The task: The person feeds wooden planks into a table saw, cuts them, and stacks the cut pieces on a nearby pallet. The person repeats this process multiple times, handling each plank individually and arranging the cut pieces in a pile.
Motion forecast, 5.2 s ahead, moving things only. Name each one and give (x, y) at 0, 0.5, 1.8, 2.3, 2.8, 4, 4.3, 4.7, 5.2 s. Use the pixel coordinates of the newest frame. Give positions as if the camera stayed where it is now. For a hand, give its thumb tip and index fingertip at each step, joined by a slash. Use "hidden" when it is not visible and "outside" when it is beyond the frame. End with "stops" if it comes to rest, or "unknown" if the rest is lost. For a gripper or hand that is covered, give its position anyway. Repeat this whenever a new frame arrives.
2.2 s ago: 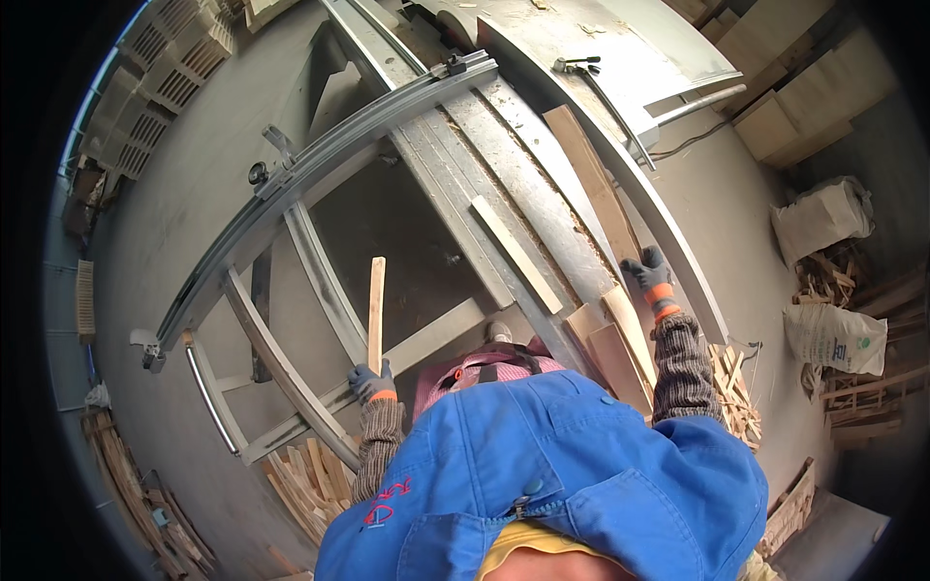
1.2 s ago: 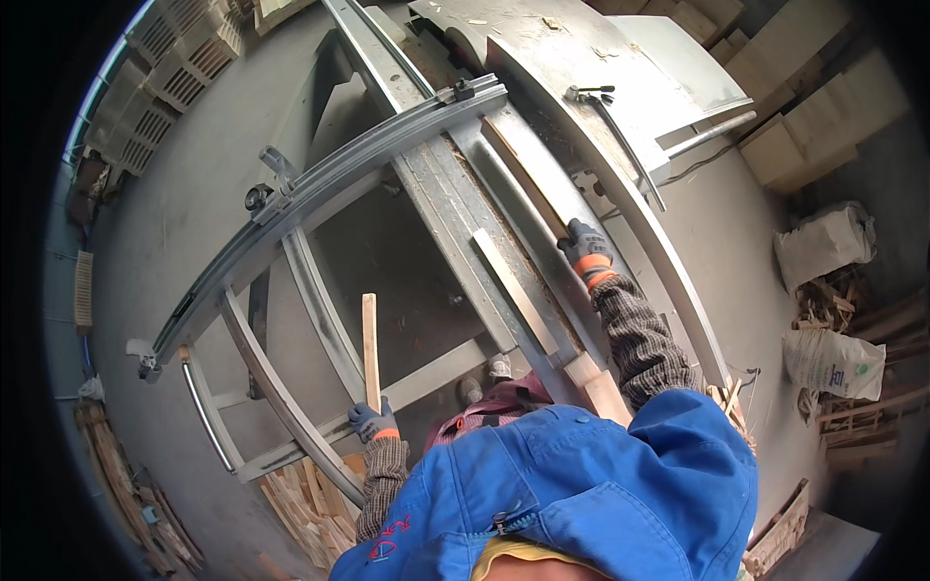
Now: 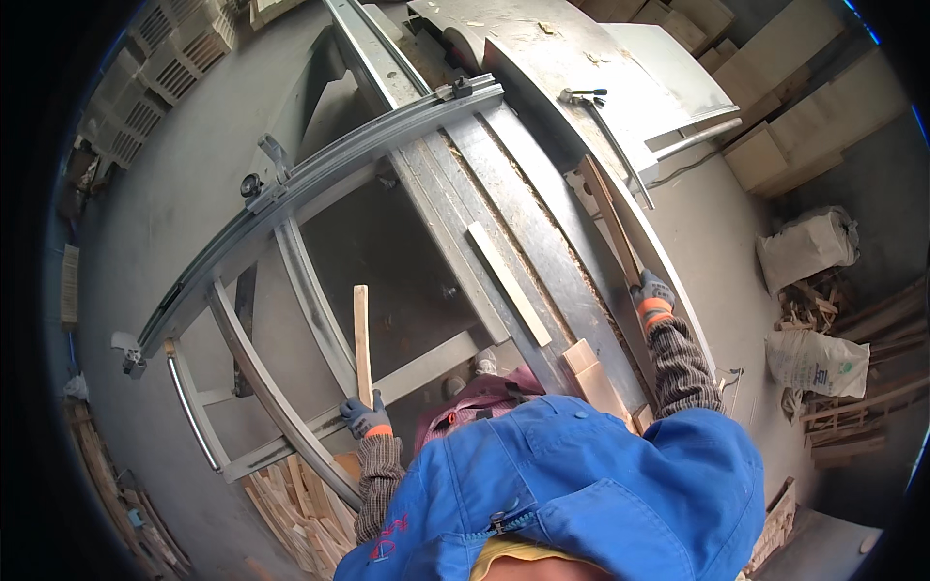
narrow wooden push stick: (362, 346) (368, 337) (304, 346) (304, 353) (308, 352) (318, 347) (312, 343) (315, 336) (348, 348)
pale wooden push stick: (510, 283) (510, 283) (500, 264) (525, 224) (438, 179) (499, 225) (488, 269) (546, 322) (586, 353)
long tan wooden plank: (628, 254) (678, 206) (609, 291) stops
left hand: (375, 392)/(356, 402) (380, 380)/(356, 389) (339, 379)/(337, 382) (352, 385)/(342, 392) (358, 387)/(348, 400) (361, 384)/(347, 392) (356, 379)/(346, 388) (349, 370)/(335, 376) (371, 383)/(355, 376)
right hand: (635, 286)/(643, 278) (682, 249)/(696, 239) (514, 311)/(526, 300) (520, 267)/(534, 261) (443, 222)/(452, 209) (485, 268)/(501, 248) (481, 325)/(494, 299) (519, 372)/(534, 348) (597, 397)/(597, 382)

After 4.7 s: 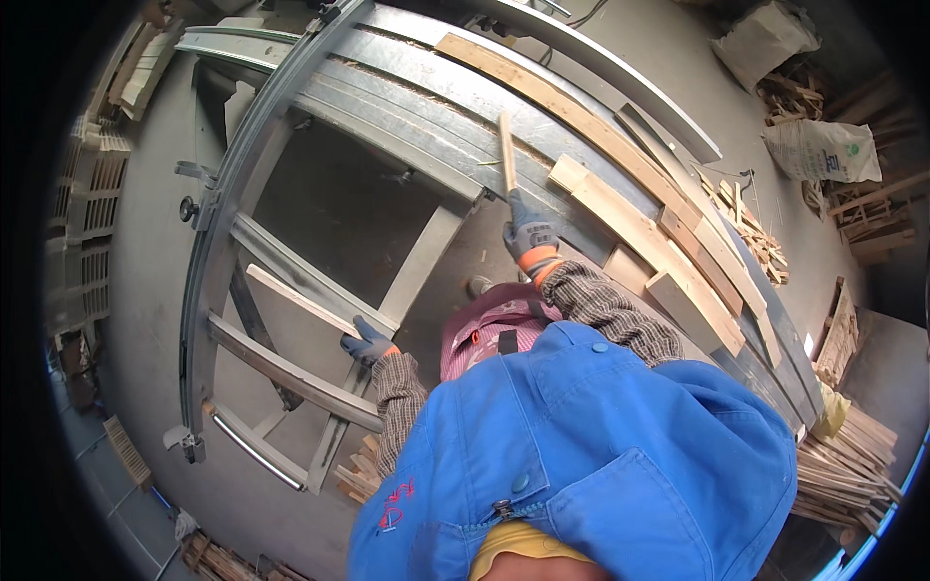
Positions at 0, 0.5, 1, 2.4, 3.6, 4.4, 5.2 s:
narrow wooden push stick: (302, 302) (336, 294) (466, 162) hidden hidden (518, 152) (518, 152)
pale wooden push stick: (509, 160) (558, 163) (645, 188) stops
short flat wooden plank: hidden hidden hidden (576, 344) (547, 342) (551, 336) (541, 278)
left hand: (357, 318)/(351, 333) (384, 319)/(369, 323) (475, 197)/(458, 216) (450, 437)/(414, 444) (458, 445)/(433, 446) (450, 435)/(421, 444) (450, 423)/(416, 433)
right hand: (511, 224)/(514, 194) (602, 208)/(592, 192) (721, 255)/(726, 242) (640, 358)/(637, 345) (568, 317)/(569, 314) (602, 362)/(604, 345) (596, 322)/(578, 322)

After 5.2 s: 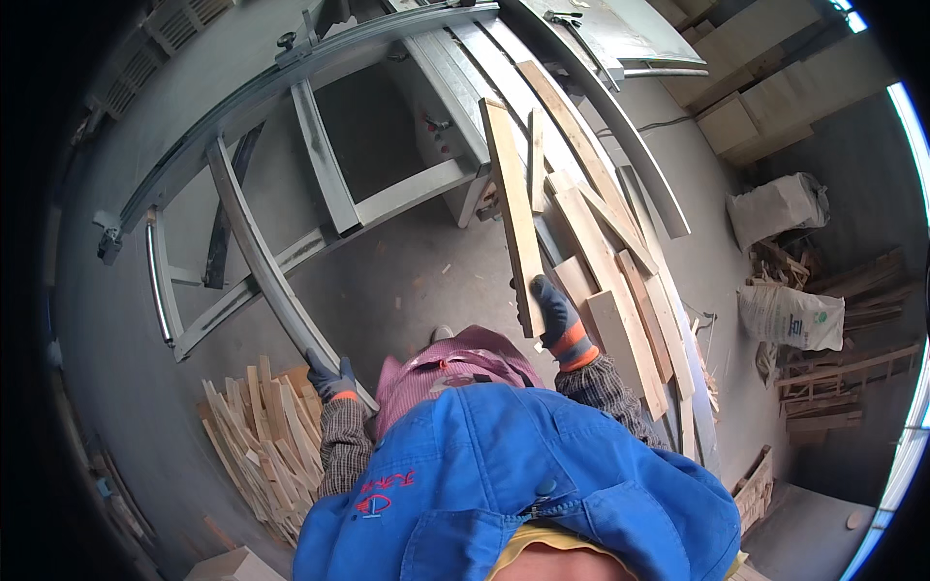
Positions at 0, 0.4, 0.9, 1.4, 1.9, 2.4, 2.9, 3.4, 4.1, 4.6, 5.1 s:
short flat wooden plank: (513, 215) (541, 185) (495, 116) (531, 79) (552, 60) (543, 54) (552, 66) (539, 65) (534, 46) (534, 44) (529, 33)
left hand: (342, 362)/(306, 349) (332, 346)/(303, 334) (500, 135)/(487, 125) (527, 81)/(518, 81) (544, 64)/(543, 67) (553, 61)/(545, 61) (531, 72)/(558, 66) (544, 77)/(533, 67) (542, 63)/(528, 52) (542, 65)/(532, 53) (535, 52)/(526, 41)
right hand: (539, 281)/(519, 286) (569, 232)/(524, 237) (525, 170)/(520, 174) (572, 144)/(569, 151) (589, 116)/(596, 118) (571, 118)/(576, 108) (603, 117)/(601, 121) (573, 104)/(574, 111) (552, 96)/(556, 99) (551, 94)/(557, 91) (544, 80)/(549, 78)

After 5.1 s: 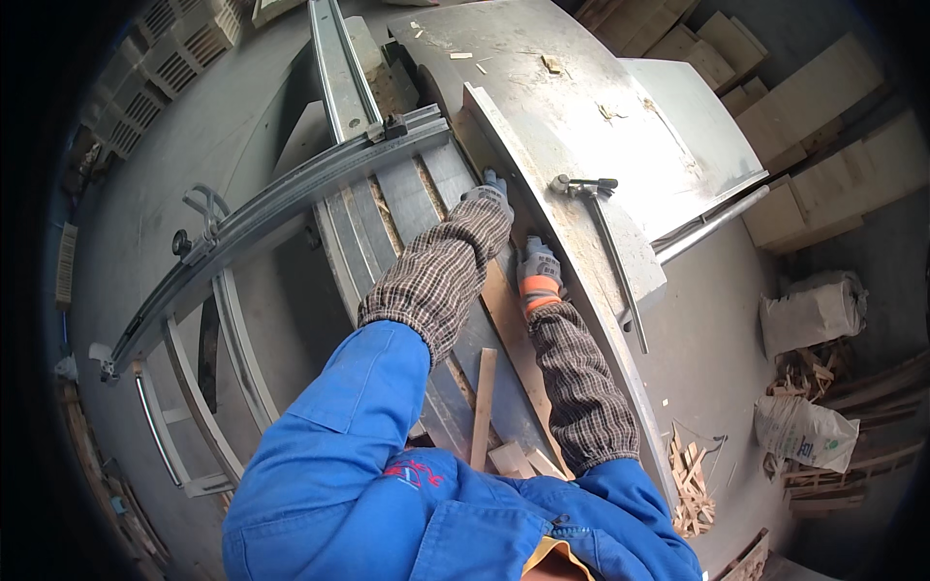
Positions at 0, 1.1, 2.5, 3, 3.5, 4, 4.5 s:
narrow wooden push stick: (482, 408) (482, 408) (437, 366) (492, 429) (432, 271) (453, 218) (456, 214)
pale wooden push stick: hidden hidden (564, 443) (560, 407) (575, 344) (572, 335) (568, 328)
short flat wooden plank: (497, 171) (504, 183) (518, 216) stops
left hand: (505, 207)/(495, 179) (511, 253)/(518, 231) (433, 346)/(435, 338) (461, 481)/(475, 478) (420, 335)/(421, 289) (418, 254)/(429, 225) (418, 248)/(431, 217)
right hand: (518, 250)/(528, 241) (530, 260)/(536, 248) (578, 490)/(582, 484) (571, 469)/(568, 449) (585, 391)/(582, 375) (585, 385)/(583, 369) (576, 374)/(577, 359)

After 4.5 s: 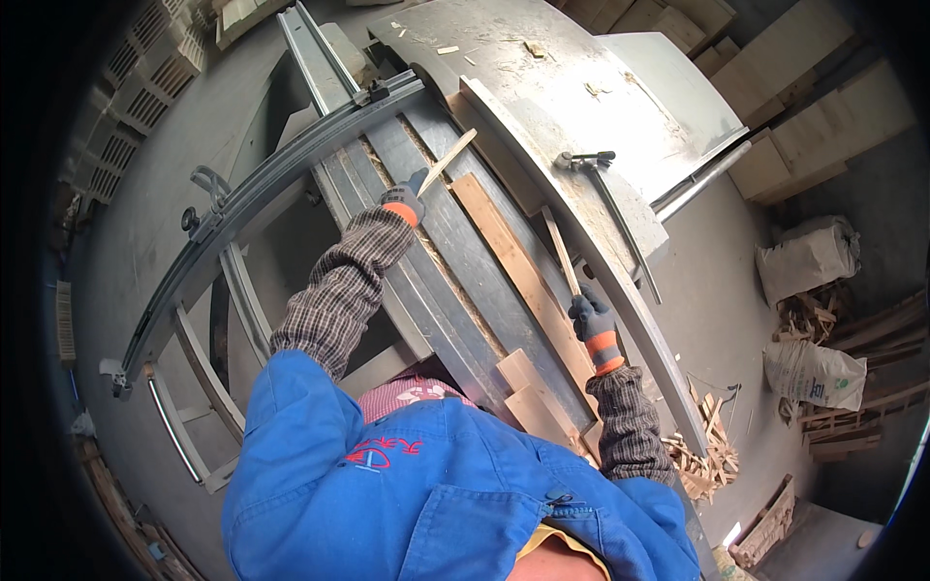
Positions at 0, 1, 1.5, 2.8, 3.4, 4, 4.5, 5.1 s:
pale wooden push stick: (562, 254) (549, 232) (546, 228) (554, 224) (550, 230) (546, 227) (543, 222) (539, 217)
short flat wooden plank: (498, 151) (492, 137) (488, 139) (491, 139) (486, 144) (486, 140) (485, 136) (480, 130)
right hand: (576, 296)/(575, 284) (559, 268)/(561, 253) (555, 261)/(557, 247) (564, 255)/(567, 244) (565, 263)/(565, 252) (556, 261)/(561, 250) (551, 253)/(557, 240) (548, 243)/(556, 231)

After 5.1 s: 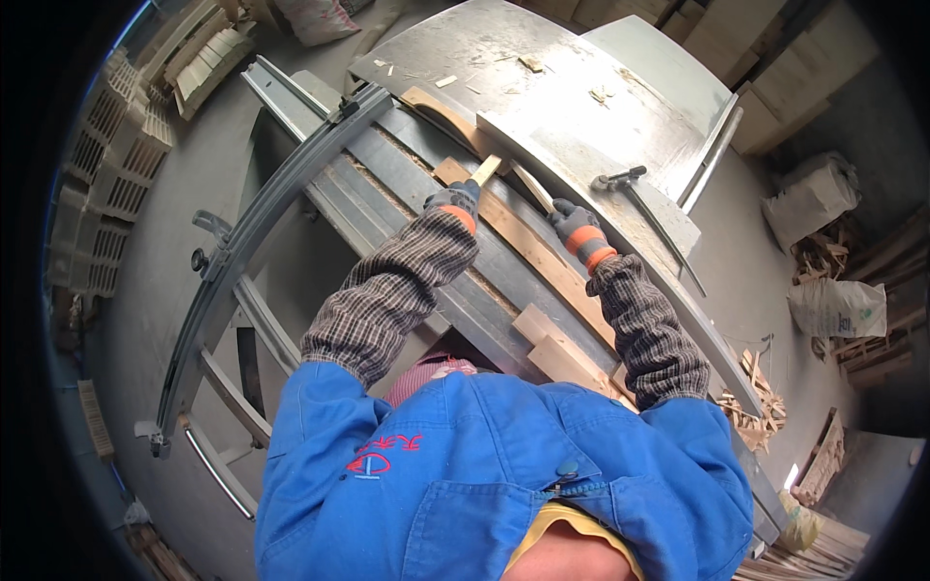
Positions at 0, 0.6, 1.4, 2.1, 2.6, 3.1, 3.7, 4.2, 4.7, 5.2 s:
narrow wooden push stick: hidden (374, 214) (399, 223) stops
pale wooden push stick: (536, 192) (537, 191) (551, 198) (550, 200) (535, 192) (548, 221) (544, 316) stops
short flat wooden plank: (462, 123) (460, 125) (456, 123) (454, 125) (443, 126) (440, 119) stops
thin wooden offcut strip: hidden hidden (449, 137) (448, 148) (430, 157) (380, 156) (604, 337) hidden hidden hidden
right hand: (550, 215)/(555, 203) (553, 215)/(557, 201) (583, 232)/(582, 215) (581, 234)/(582, 220) (564, 223)/(565, 210) (576, 271)/(583, 247) (578, 342)/(571, 337) (799, 443)/(786, 434) (580, 435)/(585, 414) (589, 431)/(588, 408)

